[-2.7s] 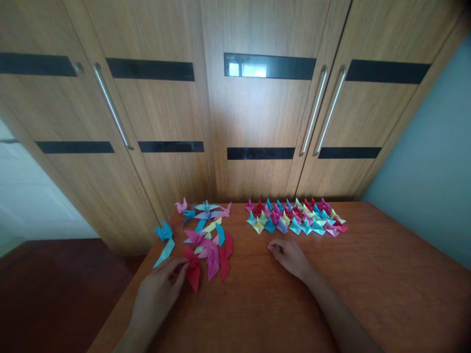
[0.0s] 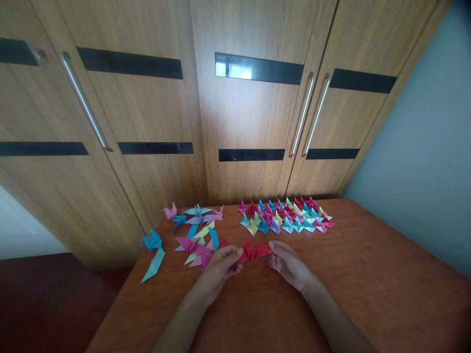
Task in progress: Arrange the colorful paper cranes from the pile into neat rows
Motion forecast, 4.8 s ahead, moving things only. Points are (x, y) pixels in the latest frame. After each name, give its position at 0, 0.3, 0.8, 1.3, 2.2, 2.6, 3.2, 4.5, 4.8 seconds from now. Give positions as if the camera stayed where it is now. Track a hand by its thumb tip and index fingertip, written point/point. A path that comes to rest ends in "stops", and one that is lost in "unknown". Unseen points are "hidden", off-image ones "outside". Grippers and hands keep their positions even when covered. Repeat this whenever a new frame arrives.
red paper crane: (252, 252) (248, 249) (248, 255) (254, 245) (252, 243) (253, 241) (254, 242) (258, 240) (258, 240)
bright pink paper crane: (188, 244) (188, 244) (188, 244) (188, 244) (188, 244) (188, 244) (188, 244) (213, 235) (242, 252)
left hand: (243, 251)/(240, 259) (242, 249)/(239, 260) (247, 255)/(245, 265) (243, 251)/(237, 260) (239, 251)/(238, 257) (237, 253)/(239, 256) (237, 256)/(239, 258) (201, 232)/(201, 231) (231, 245)/(230, 243)
right hand: (271, 246)/(272, 251) (274, 239)/(275, 249) (258, 259)/(255, 263) (264, 246)/(267, 250) (261, 243)/(264, 247) (261, 243)/(265, 247) (262, 247)/(264, 254) (252, 256)/(253, 265) (262, 245)/(253, 249)

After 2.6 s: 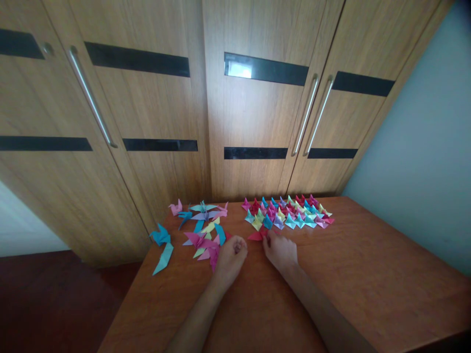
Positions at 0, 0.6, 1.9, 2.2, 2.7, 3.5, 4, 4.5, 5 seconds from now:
red paper crane: (261, 234) (262, 235) (270, 232) stops
bright pink paper crane: (195, 239) (195, 239) (222, 229) (250, 245) (262, 268) (256, 248) (258, 256) (260, 248) (255, 242)
left hand: (245, 247)/(246, 249) (245, 249)/(246, 251) (211, 226)/(209, 225) (240, 238)/(238, 237) (255, 249)/(253, 242) (250, 253)/(253, 255) (255, 258)/(254, 265) (249, 250)/(248, 255) (243, 242)/(241, 249)
right hand: (266, 237)/(269, 241) (267, 241)/(269, 247) (258, 249)/(259, 258) (269, 238)/(260, 242) (261, 254)/(261, 258) (266, 249)/(262, 249) (262, 254)/(261, 260) (276, 243)/(275, 250) (275, 236)/(275, 247)

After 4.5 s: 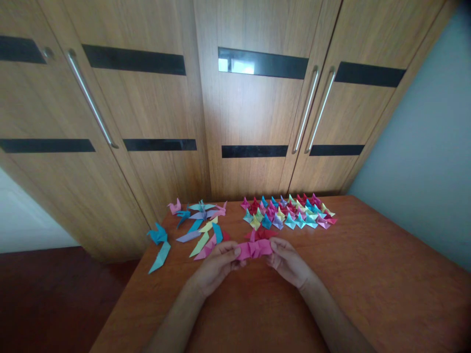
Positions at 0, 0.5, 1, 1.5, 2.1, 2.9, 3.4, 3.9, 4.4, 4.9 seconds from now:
bright pink paper crane: (254, 249) (250, 243) (254, 244) (291, 225) (281, 231) (292, 232) (283, 232) stops
left hand: (242, 252)/(241, 256) (237, 243)/(235, 250) (246, 247)/(246, 256) (246, 245)/(247, 257) (246, 245)/(248, 256) (246, 245)/(247, 256) (247, 245)/(248, 256) (247, 246)/(248, 256) (219, 232)/(222, 235) (150, 227)/(142, 223)
right hand: (270, 245)/(270, 252) (271, 237)/(271, 248) (259, 250)/(260, 256) (296, 230)/(296, 233) (286, 235)/(288, 237) (295, 236)/(298, 241) (287, 236)/(289, 240) (286, 235)/(289, 239) (268, 244)/(268, 253) (263, 249)/(265, 259)

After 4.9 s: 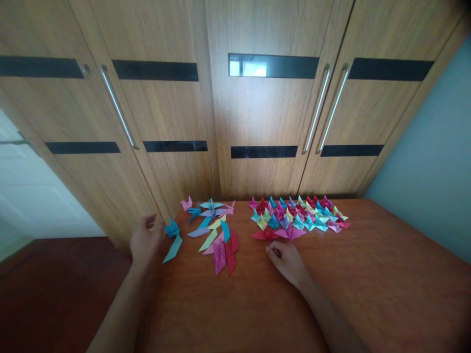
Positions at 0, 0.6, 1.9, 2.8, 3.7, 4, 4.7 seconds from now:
turquoise paper crane: (172, 228) (185, 221) (258, 254) (261, 248) (260, 242) (261, 244) (287, 229)
left hand: (165, 220)/(158, 217) (184, 220)/(184, 220) (257, 258)/(258, 260) (249, 251)/(249, 252) (254, 245)/(254, 252) (254, 246)/(254, 254) (256, 249)/(255, 255)
right hand: (269, 248)/(271, 257) (268, 248)/(271, 258) (264, 257)/(263, 258) (279, 244)/(280, 253) (269, 248)/(269, 247) (268, 253)/(265, 249) (296, 234)/(298, 240)

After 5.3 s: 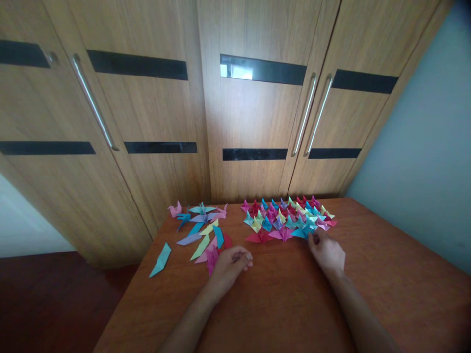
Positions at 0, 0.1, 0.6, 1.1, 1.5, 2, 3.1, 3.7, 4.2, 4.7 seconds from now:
right hand: (310, 236)/(314, 240) (309, 236)/(312, 241) (306, 236)/(310, 240) (304, 234)/(309, 240) (298, 235)/(301, 236) (287, 234)/(291, 238) (301, 230)/(305, 235) (312, 233)/(314, 235) (317, 240)/(319, 242) (311, 236)/(313, 239)

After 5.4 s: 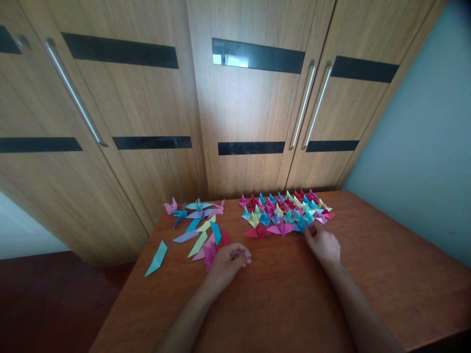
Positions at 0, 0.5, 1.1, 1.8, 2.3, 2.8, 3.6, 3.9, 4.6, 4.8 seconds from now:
blue paper crane: (180, 215) (180, 215) (185, 210) (191, 205) (239, 259) (243, 268) (246, 249) (247, 253) (242, 245) (245, 254)
left hand: (250, 254)/(250, 258) (233, 241)/(235, 245) unknown
right hand: (307, 229)/(309, 231) (295, 235)/(293, 237) (271, 252)/(271, 258) (270, 253)/(272, 260) (251, 238)/(245, 245) (246, 255)/(249, 259) (252, 253)/(251, 254) (257, 252)/(257, 257) (265, 235)/(265, 241) (261, 240)/(257, 236)

